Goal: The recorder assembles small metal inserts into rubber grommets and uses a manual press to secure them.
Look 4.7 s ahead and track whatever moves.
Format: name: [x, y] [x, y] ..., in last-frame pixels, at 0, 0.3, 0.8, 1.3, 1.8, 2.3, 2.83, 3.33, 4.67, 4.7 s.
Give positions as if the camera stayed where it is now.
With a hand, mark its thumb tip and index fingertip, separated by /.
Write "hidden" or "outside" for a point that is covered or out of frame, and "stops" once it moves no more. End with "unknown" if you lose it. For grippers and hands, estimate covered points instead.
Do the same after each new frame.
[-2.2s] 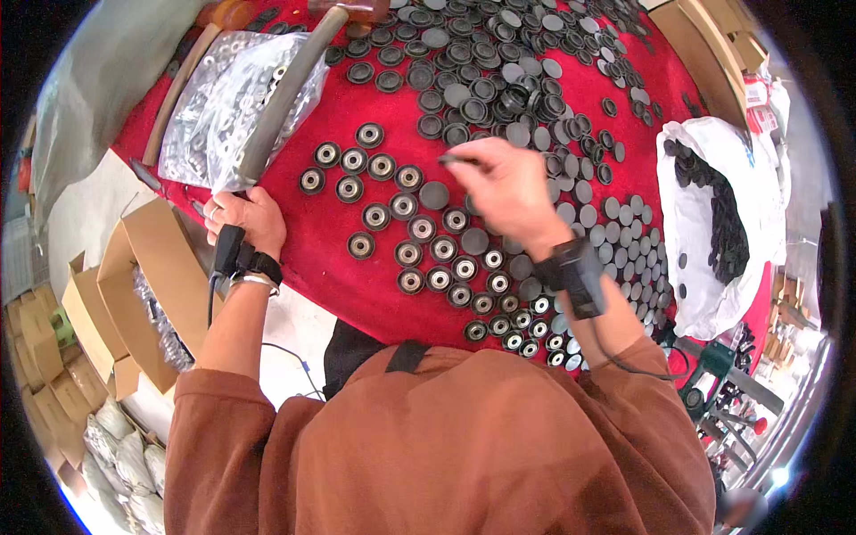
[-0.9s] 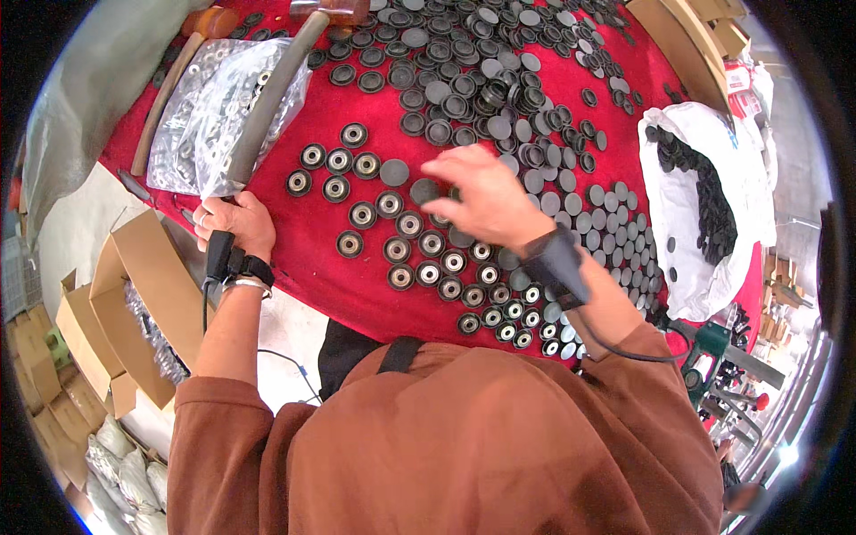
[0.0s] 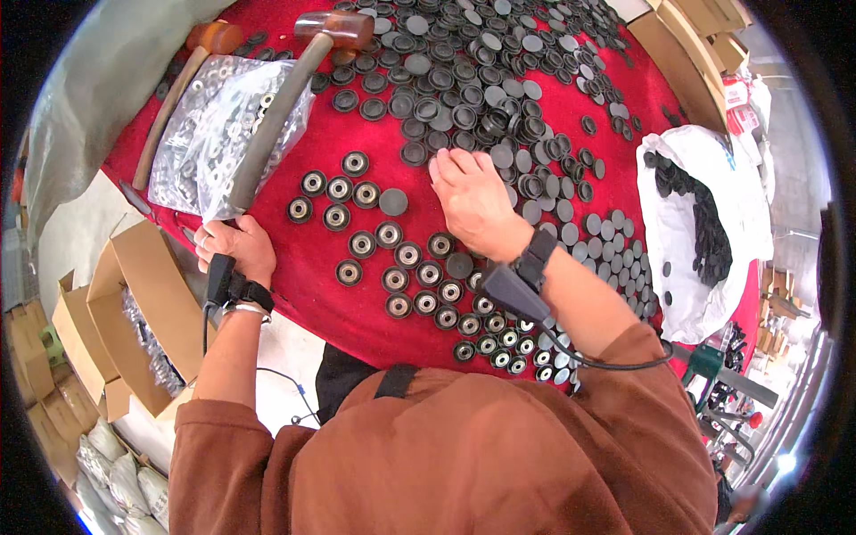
dark grey round cap: [393, 202] [393, 202] [393, 202] [393, 202] [393, 202] [393, 202] [393, 203] [487, 230] hidden hidden
right hand: [442, 197]/[434, 165] [449, 195]/[437, 162] [494, 211]/[500, 198] [562, 207]/[563, 200] [430, 186]/[437, 169] [471, 205]/[490, 196] [398, 214]/[406, 190] [480, 235]/[476, 216] [498, 51]/[511, 38] [507, 53]/[522, 39]

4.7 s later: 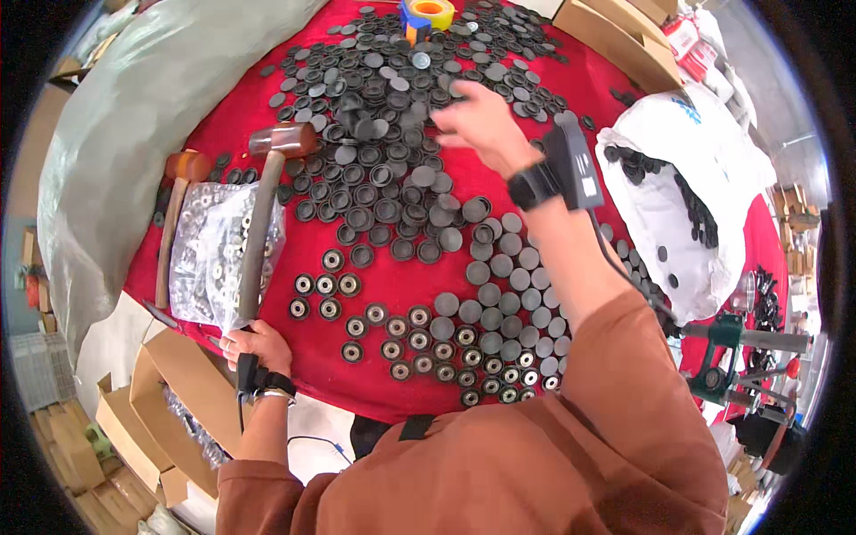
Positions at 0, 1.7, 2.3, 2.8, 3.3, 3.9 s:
right hand: [430, 117]/[446, 92] [335, 120]/[341, 108] [386, 313]/[376, 303] [394, 327]/[380, 301] [398, 336]/[389, 313] [393, 336]/[369, 309]

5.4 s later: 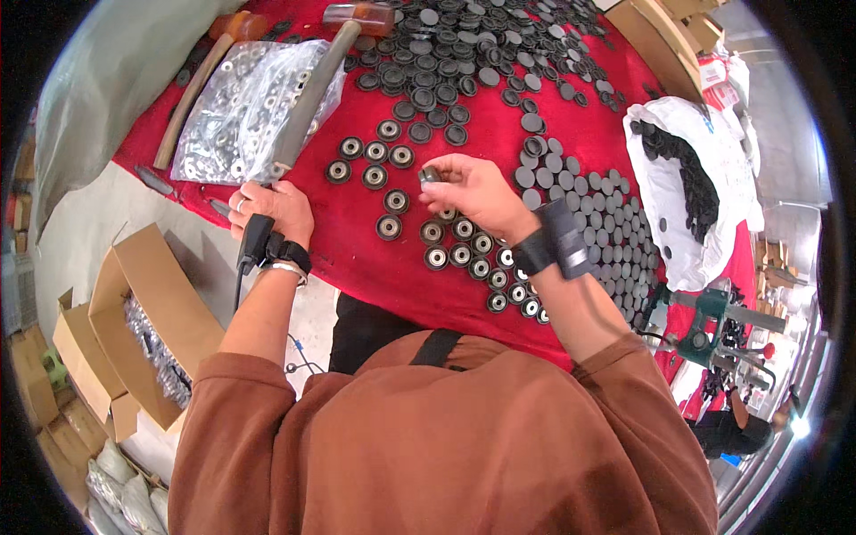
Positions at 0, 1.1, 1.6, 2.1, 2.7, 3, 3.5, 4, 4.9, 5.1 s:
dark grey round cap: [429, 175] [461, 257] [471, 161] [508, 163] stops
black grommet with metal insert: [429, 177] [463, 257] [472, 161] hidden hidden hidden hidden hidden hidden hidden
dark grey round cap: hidden hidden hidden hidden hidden hidden hidden [587, 133] [462, 201] [464, 201]
left hand: [274, 185]/[254, 189] [449, 256]/[459, 244] [475, 159]/[470, 164] [508, 154]/[499, 134] [489, 86]/[476, 78] [497, 117]/[487, 114] [500, 122]/[491, 120] [505, 103]/[495, 107] [404, 229]/[403, 229] [418, 218]/[417, 221]
right hand: [426, 191]/[424, 175] [480, 257]/[463, 255] [518, 225]/[503, 221] [591, 294]/[579, 285] [630, 307]/[626, 299] [698, 248]/[693, 245] [608, 103]/[608, 111] [588, 126]/[585, 126] [470, 229]/[463, 204] [473, 234]/[465, 202]

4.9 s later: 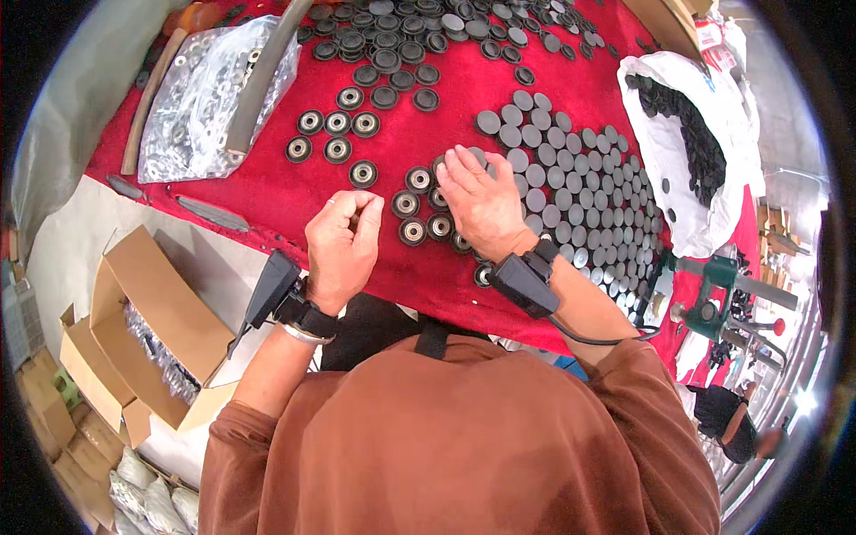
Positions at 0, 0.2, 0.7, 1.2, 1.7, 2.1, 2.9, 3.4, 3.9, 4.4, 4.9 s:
dark grey round cap: [443, 166] [445, 165] [476, 160] [476, 160] [476, 160] [476, 160] [476, 160] hidden hidden hidden hidden
dark grey round cap: hidden hidden hidden hidden [632, 137] [635, 130] [532, 157] [437, 175] [419, 175] [422, 177] [475, 122]
left hand: [376, 202]/[376, 202] [390, 189]/[390, 192] [438, 154]/[439, 138] [434, 94]/[427, 93] [435, 97]/[428, 97] [436, 97]/[431, 96] [420, 84]/[418, 80] [394, 194]/[390, 179] [411, 186]/[410, 171] [405, 181]/[397, 174] [460, 137]/[443, 126]
right hand: [453, 196]/[443, 169] [457, 201]/[446, 167] [525, 206]/[521, 174] [659, 207]/[661, 192] [621, 147]/[627, 133] [620, 134]/[632, 125] [524, 159]/[511, 144] [439, 182]/[440, 170] [435, 211]/[425, 179] [453, 218]/[438, 182] [577, 250]/[581, 235]

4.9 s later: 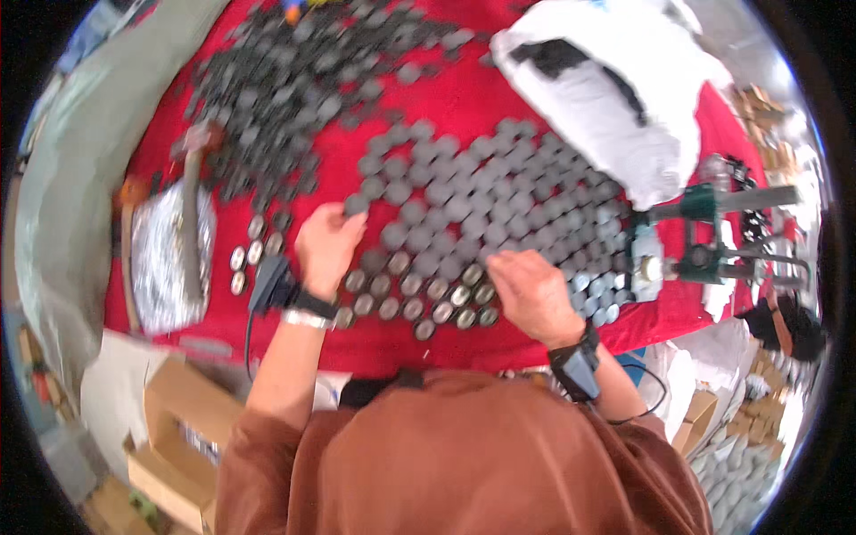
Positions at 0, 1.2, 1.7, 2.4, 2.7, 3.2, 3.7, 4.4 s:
handful of black caps: hidden [538, 87] [467, 78] hidden hidden hidden hidden hidden
dark grey round cap: hidden hidden hidden hidden [425, 72] [357, 189] [284, 285] [285, 288]
left hand: [359, 217]/[345, 212] [328, 209]/[324, 204] [338, 200]/[332, 196] [341, 201]/[333, 197] [343, 199]/[335, 197] [285, 195]/[290, 191] [303, 315]/[278, 295] [293, 298]/[289, 286]
right hand: [502, 273]/[497, 259] [554, 46]/[557, 41] [481, 44]/[483, 44] [420, 70]/[429, 68] [422, 79]/[430, 69] [368, 178]/[366, 173] [310, 287]/[291, 273] [320, 309]/[300, 287]

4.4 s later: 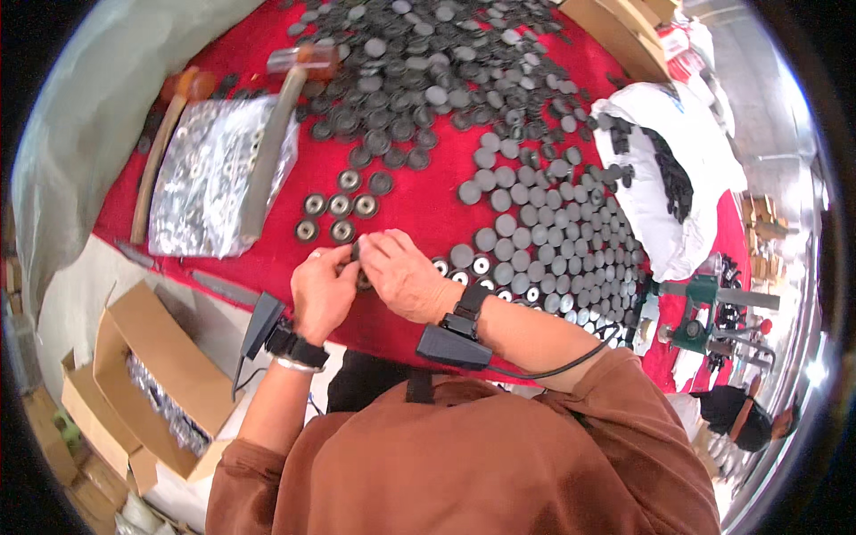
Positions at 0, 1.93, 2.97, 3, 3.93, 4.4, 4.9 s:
dark grey round cap: [357, 250] [413, 224] stops
dark grey round cap: hidden [323, 224] [389, 243] stops
dark grey round cap: hidden hidden hidden hidden [302, 224] [309, 229] [358, 247]
left hand: [355, 264]/[351, 249] [319, 227]/[319, 221] [352, 235]/[342, 225] [338, 231]/[327, 221] [306, 235]/[288, 208] [308, 237]/[300, 220] [349, 261]/[341, 237]
right hand: [381, 283]/[367, 254] [336, 257]/[334, 243] [545, 137]/[554, 127] [548, 137]/[558, 128] [322, 249]/[316, 234] [376, 215]/[365, 204] [581, 115]/[581, 115]

